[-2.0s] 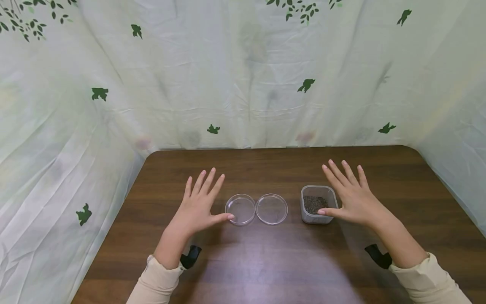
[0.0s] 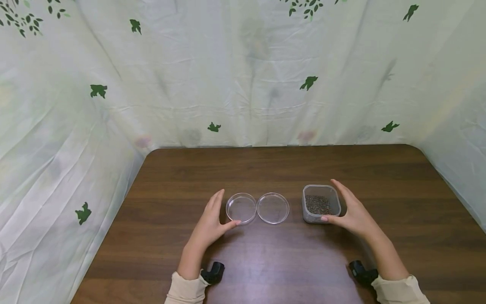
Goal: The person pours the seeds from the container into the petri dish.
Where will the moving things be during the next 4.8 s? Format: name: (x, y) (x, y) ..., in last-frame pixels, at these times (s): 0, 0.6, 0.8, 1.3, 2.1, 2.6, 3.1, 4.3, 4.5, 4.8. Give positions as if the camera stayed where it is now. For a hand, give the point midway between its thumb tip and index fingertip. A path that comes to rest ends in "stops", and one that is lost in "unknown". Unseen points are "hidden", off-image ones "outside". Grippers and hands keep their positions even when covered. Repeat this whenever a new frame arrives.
square plastic seed container: (321, 203) (321, 203) (321, 203) (321, 203) (322, 201) (321, 195) (313, 187) (282, 176) (279, 175) (274, 175)
right hand: (319, 198) (319, 200) (320, 200) (320, 200) (321, 198) (320, 192) (312, 185) (280, 176) (276, 175) (271, 174)

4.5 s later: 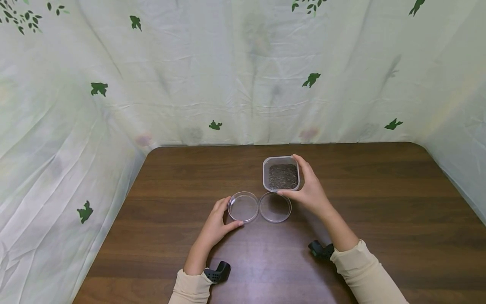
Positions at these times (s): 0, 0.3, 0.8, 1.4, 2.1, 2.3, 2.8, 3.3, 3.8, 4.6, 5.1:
square plastic seed container: (281, 174) (277, 174) (270, 177) (265, 179) (260, 182) (258, 183) (257, 183) (256, 183) (254, 184) stops
right hand: (278, 173) (273, 173) (267, 175) (261, 178) unknown

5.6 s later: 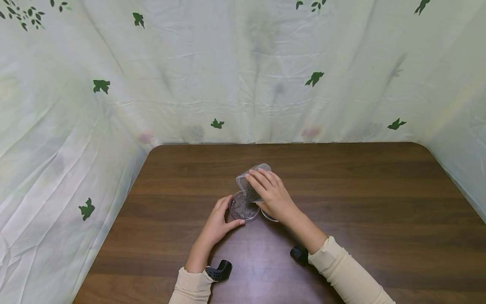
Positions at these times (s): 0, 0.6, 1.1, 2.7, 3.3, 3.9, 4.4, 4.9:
square plastic seed container: (254, 182) (255, 183) hidden (260, 180) (265, 176) (273, 172) (282, 172) (293, 173)

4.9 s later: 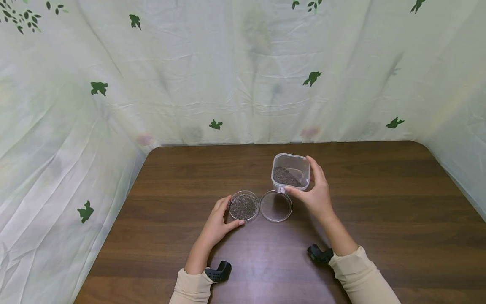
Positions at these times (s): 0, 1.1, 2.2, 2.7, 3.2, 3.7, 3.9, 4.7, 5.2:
square plastic seed container: (291, 173) (315, 177) (332, 181) stops
right hand: (289, 171) (315, 177) (331, 180) (333, 181) (335, 182) (340, 179) (342, 177) (326, 178) (309, 184)

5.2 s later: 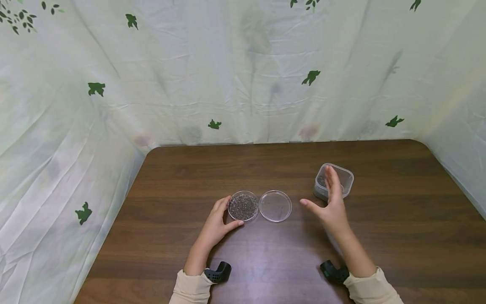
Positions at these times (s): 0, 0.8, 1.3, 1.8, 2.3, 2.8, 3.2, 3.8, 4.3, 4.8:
right hand: (308, 184) (286, 196) (281, 201) (279, 206) stops

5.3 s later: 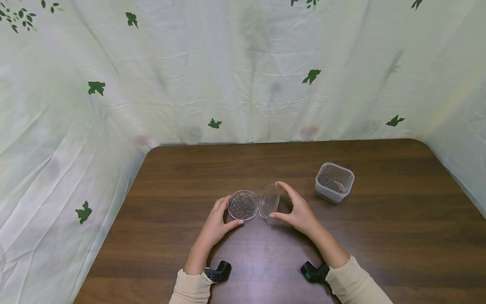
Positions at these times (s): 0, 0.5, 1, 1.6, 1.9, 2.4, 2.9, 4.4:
clear petri dish lid: (270, 201) (265, 200) (260, 199) (258, 199) (255, 199) (250, 200) (247, 200) hidden
right hand: (266, 198) (258, 197) (252, 196) (248, 196) (247, 197) (245, 199) (244, 199) unknown

